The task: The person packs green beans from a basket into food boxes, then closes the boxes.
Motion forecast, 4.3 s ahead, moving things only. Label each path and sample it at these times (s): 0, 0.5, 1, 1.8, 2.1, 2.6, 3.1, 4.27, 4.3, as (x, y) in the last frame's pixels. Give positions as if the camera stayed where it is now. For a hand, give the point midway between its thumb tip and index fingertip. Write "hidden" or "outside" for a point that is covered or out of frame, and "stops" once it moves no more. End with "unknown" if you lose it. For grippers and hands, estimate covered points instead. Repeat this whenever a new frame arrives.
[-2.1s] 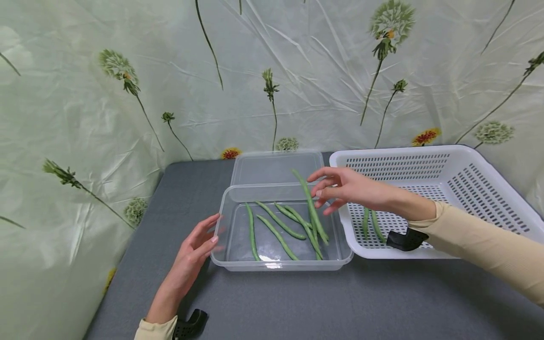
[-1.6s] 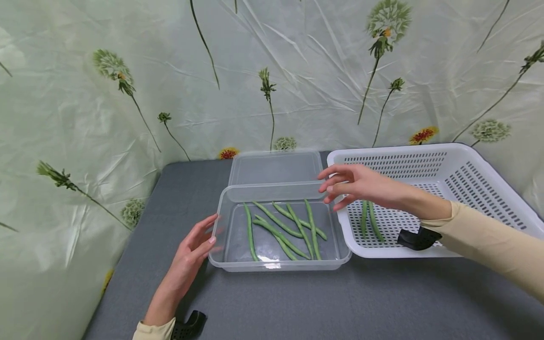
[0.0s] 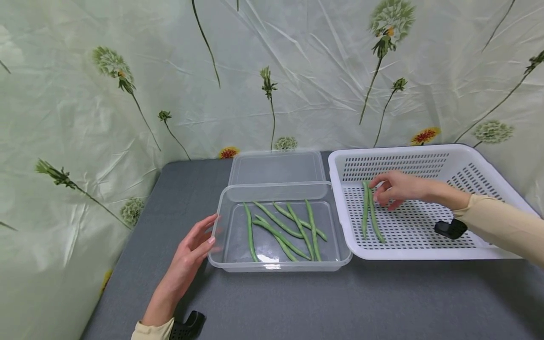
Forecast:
green bean: (373, 214) (373, 214) (374, 214) (381, 210) (380, 209) (380, 205) (378, 199) (360, 188) (359, 188)
right hand: (371, 195) (367, 195) (365, 197) (368, 193) (369, 190) (369, 189) (368, 186) (351, 172) (350, 172)

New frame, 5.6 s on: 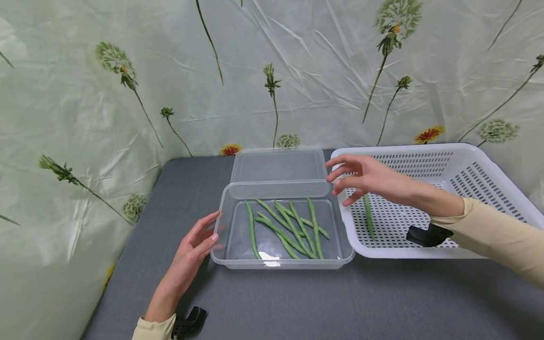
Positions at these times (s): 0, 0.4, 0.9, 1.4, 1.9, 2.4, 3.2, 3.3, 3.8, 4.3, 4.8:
green bean: (368, 210) (368, 210) (368, 210) (368, 210) (369, 207) (373, 205) (369, 195) (367, 193) (368, 181) (361, 174) (337, 182)
right hand: (328, 178) (344, 171) (357, 174) (364, 188) (365, 200) (364, 197) (360, 185) (359, 183) (361, 171) (353, 157) (328, 165)

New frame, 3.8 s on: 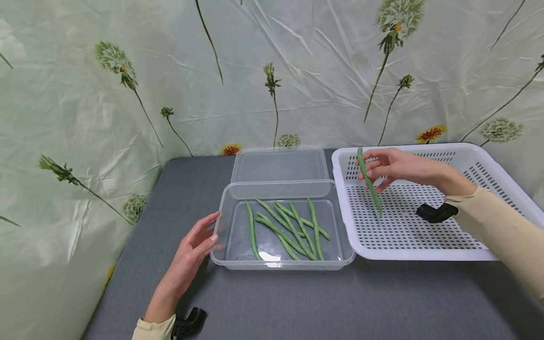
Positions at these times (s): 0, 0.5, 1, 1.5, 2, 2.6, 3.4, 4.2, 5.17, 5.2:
green bean: (369, 181) (362, 174) (337, 182) (313, 200) (304, 226) stops
right hand: (362, 171) (354, 157) (329, 165) (301, 186) (304, 188) (329, 176) (340, 141) (323, 125) (325, 143) (325, 143)

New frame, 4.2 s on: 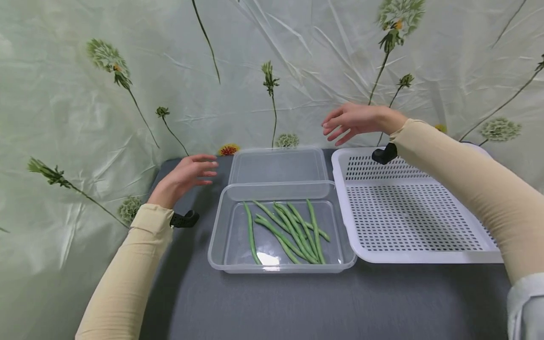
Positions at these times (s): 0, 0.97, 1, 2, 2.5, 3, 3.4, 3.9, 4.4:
left hand: (212, 162) (219, 157) (219, 157) (225, 163) (226, 163) (224, 160) (224, 159) (226, 160) (229, 159)
right hand: (323, 125) (324, 142) (325, 143) (324, 147) (322, 143) (320, 141) (320, 141) (324, 139) (327, 139)

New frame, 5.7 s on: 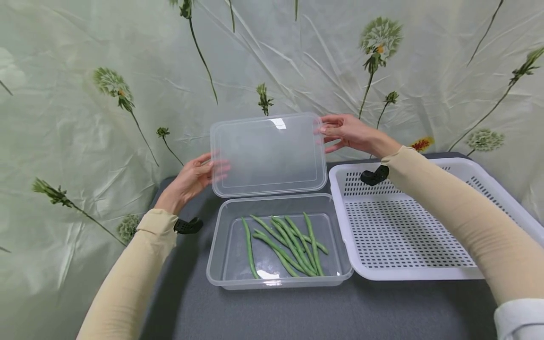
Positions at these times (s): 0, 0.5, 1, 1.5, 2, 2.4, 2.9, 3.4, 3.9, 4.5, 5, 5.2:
clear plastic lid: (268, 155) (265, 152) (264, 153) (265, 160) (266, 171) (269, 178) (268, 184) (268, 191) (270, 195) (269, 202) (276, 216) (276, 219)
left hand: (214, 156) (207, 154) (203, 161) (200, 170) (199, 185) (200, 189) (202, 193) (204, 200) (205, 201) (207, 198) (213, 202) (213, 202)
right hand: (317, 125) (318, 121) (323, 122) (332, 143) (336, 160) (341, 170) (343, 180) (342, 190) (341, 193) (342, 199) (342, 204) (342, 207)

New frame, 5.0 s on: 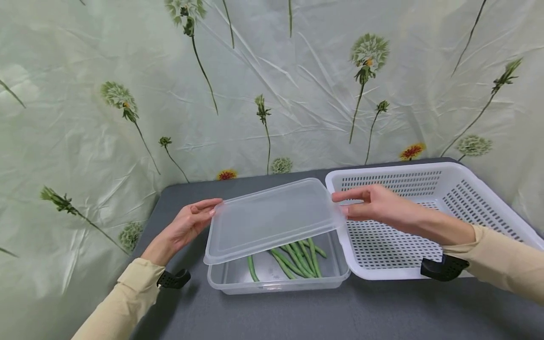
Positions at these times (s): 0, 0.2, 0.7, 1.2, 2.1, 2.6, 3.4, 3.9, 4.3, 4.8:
clear plastic lid: (274, 219) (274, 222) (271, 229) (267, 234) (269, 238) (273, 239) stops
left hand: (213, 207) (214, 207) (212, 208) (210, 209) (211, 211) (213, 212) (222, 210) stops
right hand: (336, 207) (337, 209) (334, 219) (327, 225) (318, 276) (303, 291) (309, 295) (312, 291) (311, 299) (312, 296)

